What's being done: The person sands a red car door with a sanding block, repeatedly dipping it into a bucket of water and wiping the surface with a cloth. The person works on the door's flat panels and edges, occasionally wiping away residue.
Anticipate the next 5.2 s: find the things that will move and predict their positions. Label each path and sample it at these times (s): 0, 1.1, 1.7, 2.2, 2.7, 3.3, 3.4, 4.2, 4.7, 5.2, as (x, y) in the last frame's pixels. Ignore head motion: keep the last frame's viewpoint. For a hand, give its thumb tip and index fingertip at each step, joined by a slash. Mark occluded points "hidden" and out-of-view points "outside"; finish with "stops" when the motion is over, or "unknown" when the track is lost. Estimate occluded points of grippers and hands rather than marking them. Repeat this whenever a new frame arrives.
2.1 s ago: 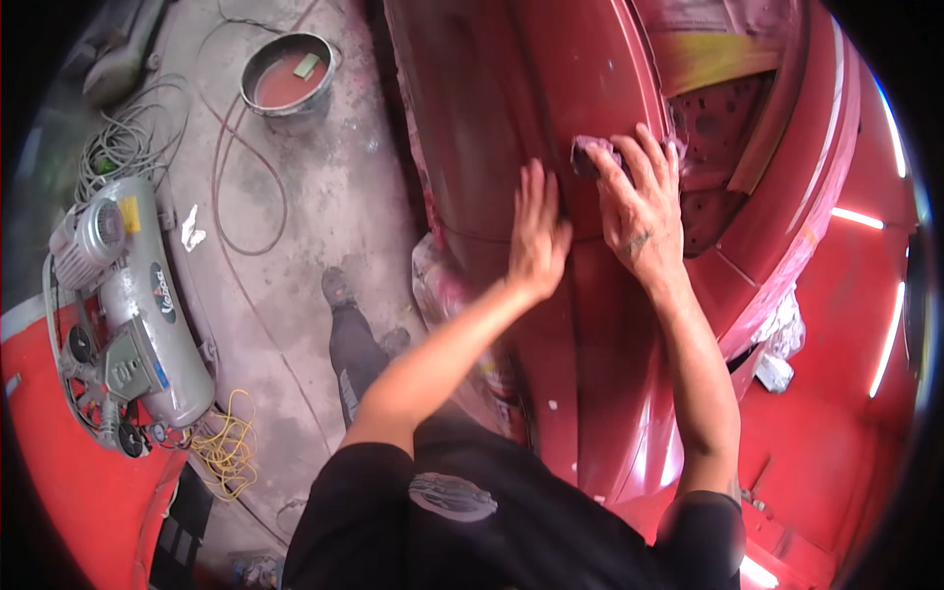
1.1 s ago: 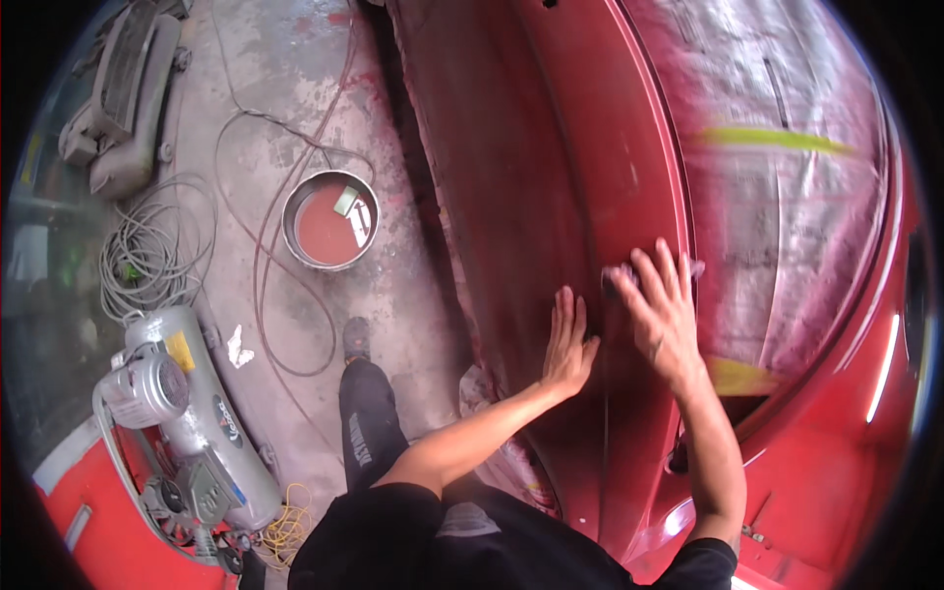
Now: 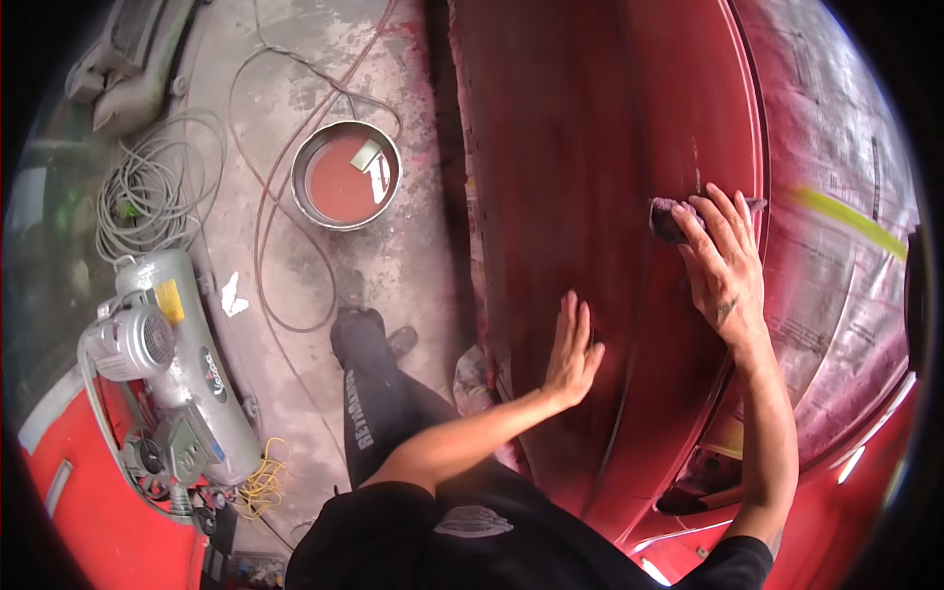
purple cloth: (671, 220) (708, 281) (689, 249) (674, 245) (661, 238) (672, 135) (670, 139) (672, 141) (663, 138) (659, 134)
left hand: (599, 341)/(579, 297) (326, 212)/(322, 209) (531, 139)/(509, 114) (528, 57)/(505, 40) (558, 6)/outside (588, 23)/outside (595, 30)/outside outside outside outside
right hand: (692, 245)/(681, 206) (709, 293)/(733, 254) (709, 272)/(697, 223) (702, 268)/(689, 224) (690, 251)/(676, 211) (696, 162)/(678, 113) stops

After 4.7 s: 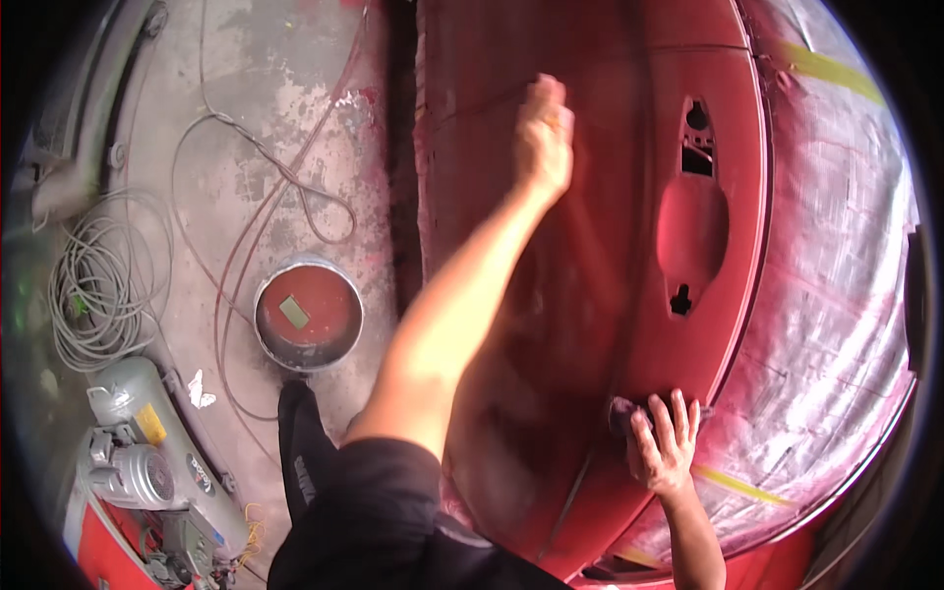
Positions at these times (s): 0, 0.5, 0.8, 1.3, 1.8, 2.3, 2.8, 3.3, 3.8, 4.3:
purple cloth: (624, 417) (622, 414) (627, 421) (629, 422) (637, 430) (635, 432) (637, 435) (640, 438) (643, 436) (639, 428)
gray sandpaper sanding block: hidden hidden hidden hidden hidden (505, 262) hidden hidden hidden (499, 126)
left hand: (573, 115)/(566, 87) (558, 105)/(553, 90) (543, 117)/(537, 97) (515, 116)/(512, 102) (547, 228)/(532, 191) (518, 252)/(502, 219) (504, 238)/(493, 206) (503, 188)/(491, 158) (501, 161)/(489, 135) (519, 134)/(505, 109)
right hand: (641, 433)/(639, 416) (639, 437)/(639, 418) (643, 431)/(642, 413) (643, 439)/(643, 421) (649, 443)/(648, 423) (652, 446)/(650, 429) (654, 451)/(652, 431) (655, 450)/(654, 431) (655, 445)/(655, 428) (655, 437)/(653, 420)

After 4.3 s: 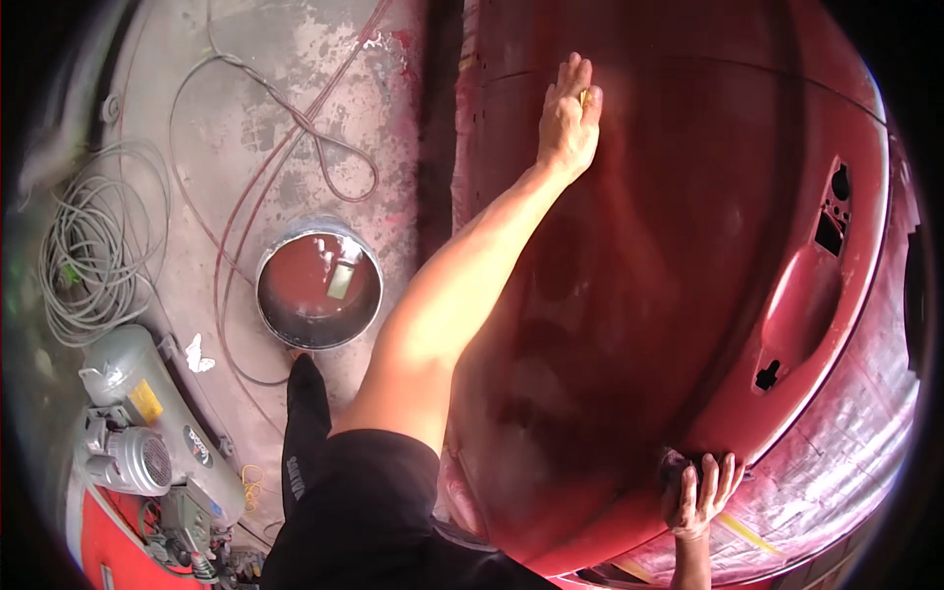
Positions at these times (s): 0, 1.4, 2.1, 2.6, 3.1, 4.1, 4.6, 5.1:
purple cloth: (674, 469) (675, 470) (672, 470) (670, 467) (668, 460) (674, 474) (674, 488) (678, 489)
left hand: (608, 114)/(590, 78) (594, 113)/(574, 76) (642, 283)/(650, 227) (664, 303)/(672, 242) (699, 290)/(711, 227) (577, 192)/(552, 153) (531, 145)/(512, 121) (510, 144)/(494, 135)

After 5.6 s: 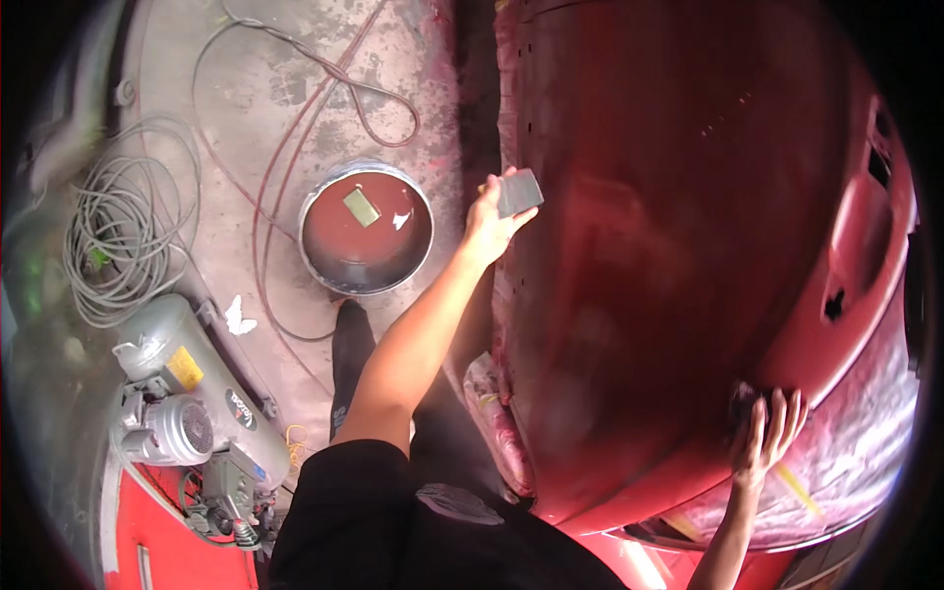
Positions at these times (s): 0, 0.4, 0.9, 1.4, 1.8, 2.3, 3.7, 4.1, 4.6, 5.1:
purple cloth: (745, 403) (558, 279) (408, 300) (370, 310) (384, 288) (353, 262) (326, 242) stops
gray sandpaper sanding block: (518, 193) (486, 243) (412, 262) (389, 266) (393, 259) (372, 239) hidden hidden hidden hidden
left hand: (491, 174)/(514, 171) (441, 229)/(487, 219) (404, 302)/(401, 265) (365, 285)/(365, 270) (377, 260)/(380, 262) (345, 248)/(339, 234) (315, 236)/(306, 226) stops
right hand: (755, 415)/(763, 399) (563, 320)/(561, 295) (420, 274)/(417, 246) (386, 248)/(379, 248) (389, 259)/(387, 246) (394, 244)/(374, 222) (553, 156)/(544, 131) (553, 93)/(546, 73) (558, 68)/(547, 48) (560, 125)/(553, 115)

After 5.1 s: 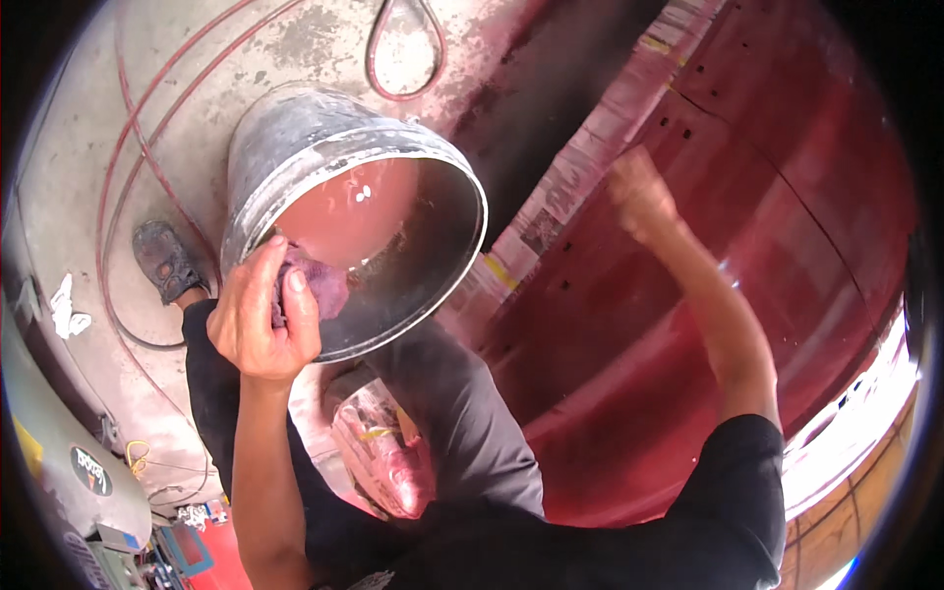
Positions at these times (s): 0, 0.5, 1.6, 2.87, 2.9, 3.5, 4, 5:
right hand: (621, 196)/(615, 178) (633, 183)/(629, 165) (572, 260)/(571, 246) (565, 310)/(559, 279) (557, 328)/(550, 300) (629, 230)/(631, 196) (655, 175)/(666, 148) (692, 183)/(687, 162)

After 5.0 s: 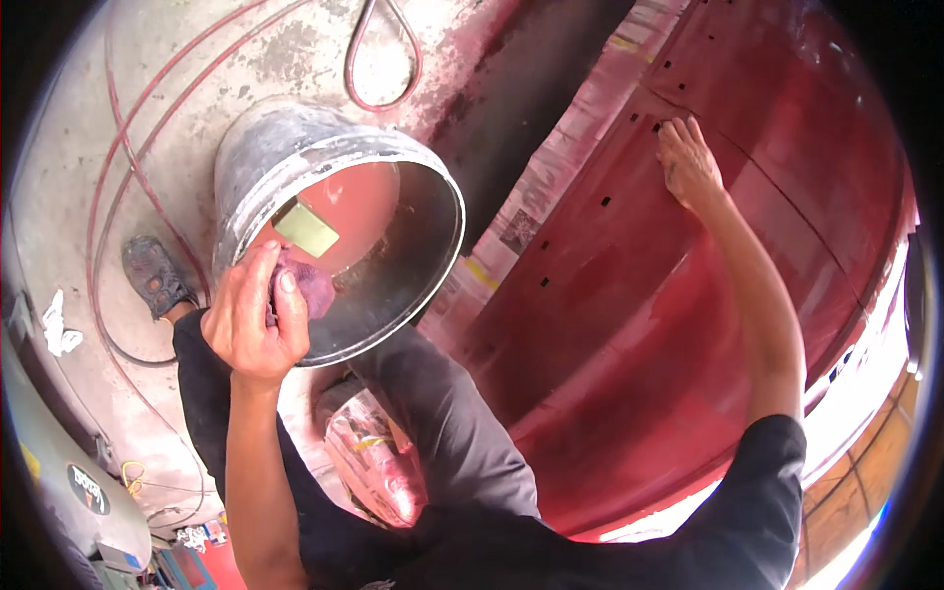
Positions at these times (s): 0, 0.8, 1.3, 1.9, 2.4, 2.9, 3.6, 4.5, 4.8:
purple cloth: (304, 291) (306, 286) (304, 298) (265, 291) (252, 262) (320, 384) (227, 397) (240, 406) (246, 406)
left hand: (275, 268)/(267, 238) (275, 269)/(267, 240) (281, 269)/(274, 244) (305, 310)/(305, 295) (291, 286)/(299, 273) (287, 360)/(282, 345) (203, 380)/(213, 369) (216, 391)/(221, 378) (216, 390)/(224, 379)
right hand: (660, 174)/(654, 154) (663, 151)/(662, 126) (596, 250)/(596, 220) (517, 357)/(515, 329) (491, 331)/(484, 307) (459, 379)/(455, 359) (469, 366)/(467, 346) (425, 420)/(424, 404) (418, 431)/(416, 415)

